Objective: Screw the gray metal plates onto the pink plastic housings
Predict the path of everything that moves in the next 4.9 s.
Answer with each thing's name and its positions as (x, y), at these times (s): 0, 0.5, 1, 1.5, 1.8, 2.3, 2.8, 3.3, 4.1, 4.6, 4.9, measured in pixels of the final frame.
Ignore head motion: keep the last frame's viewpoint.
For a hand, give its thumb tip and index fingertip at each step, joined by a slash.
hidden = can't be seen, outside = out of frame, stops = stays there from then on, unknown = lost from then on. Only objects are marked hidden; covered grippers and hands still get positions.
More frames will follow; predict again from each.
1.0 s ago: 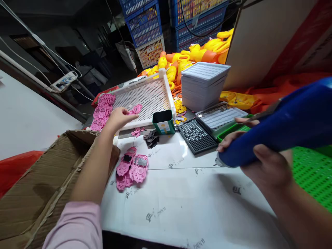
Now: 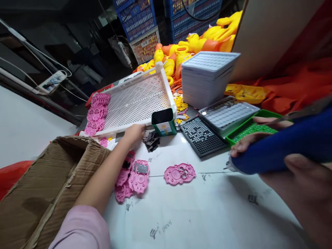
blue electric screwdriver: (288, 147) outside outside outside outside outside outside (275, 148) (278, 148) (261, 82) (251, 82)
gray metal plate: hidden hidden hidden (166, 157) (189, 172) (190, 172) (186, 172) stops
left hand: (146, 132)/(143, 129) (145, 133)/(143, 130) (144, 133)/(142, 128) (158, 156)/(160, 160) (179, 169)/(183, 175) (192, 177)/(190, 172) (184, 175)/(187, 168) (187, 176)/(188, 174) (186, 175)/(188, 174) (186, 175)/(188, 176) (186, 177)/(191, 179)
right hand: (280, 151)/(262, 122) (294, 150)/(279, 122) (292, 147)/(284, 120) (298, 149)/(268, 142) (292, 152)/(265, 141) (298, 151)/(278, 145) (308, 149)/(289, 124) (294, 153)/(269, 119) (303, 152)/(264, 124) (241, 93)/(234, 99) (228, 99)/(225, 97)

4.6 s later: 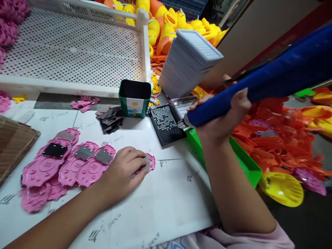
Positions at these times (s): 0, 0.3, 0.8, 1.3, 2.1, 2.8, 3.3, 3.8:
blue electric screwdriver: (262, 83) (249, 81) (253, 79) (239, 134) (197, 151) (182, 162) (237, 126) (240, 91)
pink plastic housing: (144, 163) (145, 165) (147, 168) stops
left hand: (146, 166)/(149, 166) (147, 168)/(151, 170) (149, 170)/(153, 173) (150, 171)/(152, 173) (150, 172)/(152, 174) (151, 170)/(152, 175) (149, 171)/(150, 175) (151, 169)/(147, 173)
right hand: (240, 88)/(222, 95) (221, 92)/(211, 91) (218, 94)/(211, 90) (276, 133)/(216, 101) (220, 157)/(191, 124) (188, 175)/(171, 136) (264, 117)/(224, 96) (232, 94)/(201, 106)

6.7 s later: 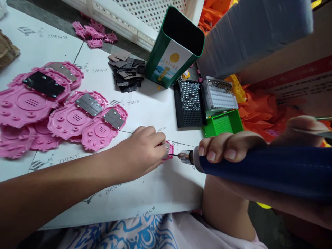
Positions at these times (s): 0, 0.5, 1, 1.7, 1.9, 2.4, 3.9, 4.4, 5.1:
blue electric screwdriver: (271, 176) (265, 182) (312, 178) outside outside outside hidden hidden hidden
gray metal plate: (167, 149) (166, 150) (167, 150) (167, 154) (167, 154) (165, 154) (163, 160) stops
left hand: (163, 155)/(161, 155) (163, 155)/(161, 155) (162, 156)/(161, 156) (158, 165)/(169, 149) (159, 168)/(169, 147) (159, 168)/(166, 151) (158, 173)/(166, 153) (158, 174)/(166, 154) (157, 170)/(167, 153)

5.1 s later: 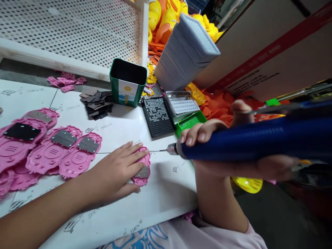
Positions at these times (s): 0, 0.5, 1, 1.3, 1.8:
blue electric screwdriver: (259, 140) (258, 59) (252, 62) (250, 62) (267, 58)
right hand: (290, 157)/(241, 106) (216, 76)/(203, 74) (207, 79)/(197, 86) (207, 80)/(196, 87) (229, 73)/(205, 78)

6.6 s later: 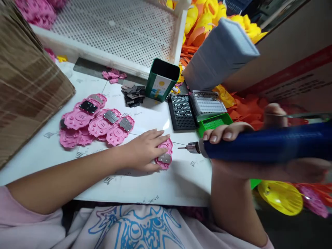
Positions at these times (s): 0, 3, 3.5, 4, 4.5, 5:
blue electric screwdriver: (270, 145) hidden hidden (283, 144) outside outside
pink plastic housing: (164, 153) (98, 118) stops
gray metal plate: (164, 158) (98, 125) stops
pink plastic housing: hidden (0, 2) (87, 58) (165, 108) (159, 155) (159, 155)
left hand: (160, 169)/(166, 151) (41, 9)/outside unknown

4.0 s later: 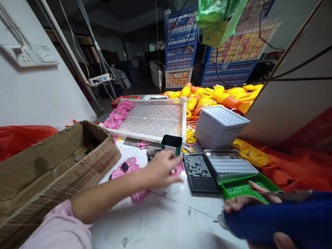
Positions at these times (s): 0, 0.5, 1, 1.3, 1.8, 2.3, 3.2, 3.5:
blue electric screwdriver: (283, 223) (322, 223) outside outside outside outside (278, 213) (265, 209)
pink plastic housing: (176, 168) (181, 222) (181, 222) (181, 222) (181, 222) (185, 224) (189, 229) (190, 230)
gray metal plate: hidden hidden (153, 148) (156, 148) (189, 226) (191, 224) (194, 229) (194, 227)
left hand: (182, 182)/(181, 157) (175, 199)/(174, 186) (154, 149)/(156, 147) (154, 150)/(157, 147) (190, 218)/(192, 213) (192, 226)/(195, 223) (192, 235)/(199, 229) (193, 232)/(195, 231)
right hand: (277, 220)/(259, 196) (279, 224)/(263, 190) (278, 219)/(264, 201) (282, 221)/(263, 200) (280, 221)/(258, 207) (278, 222)/(260, 208) (267, 214)/(258, 186) (265, 214)/(256, 187)

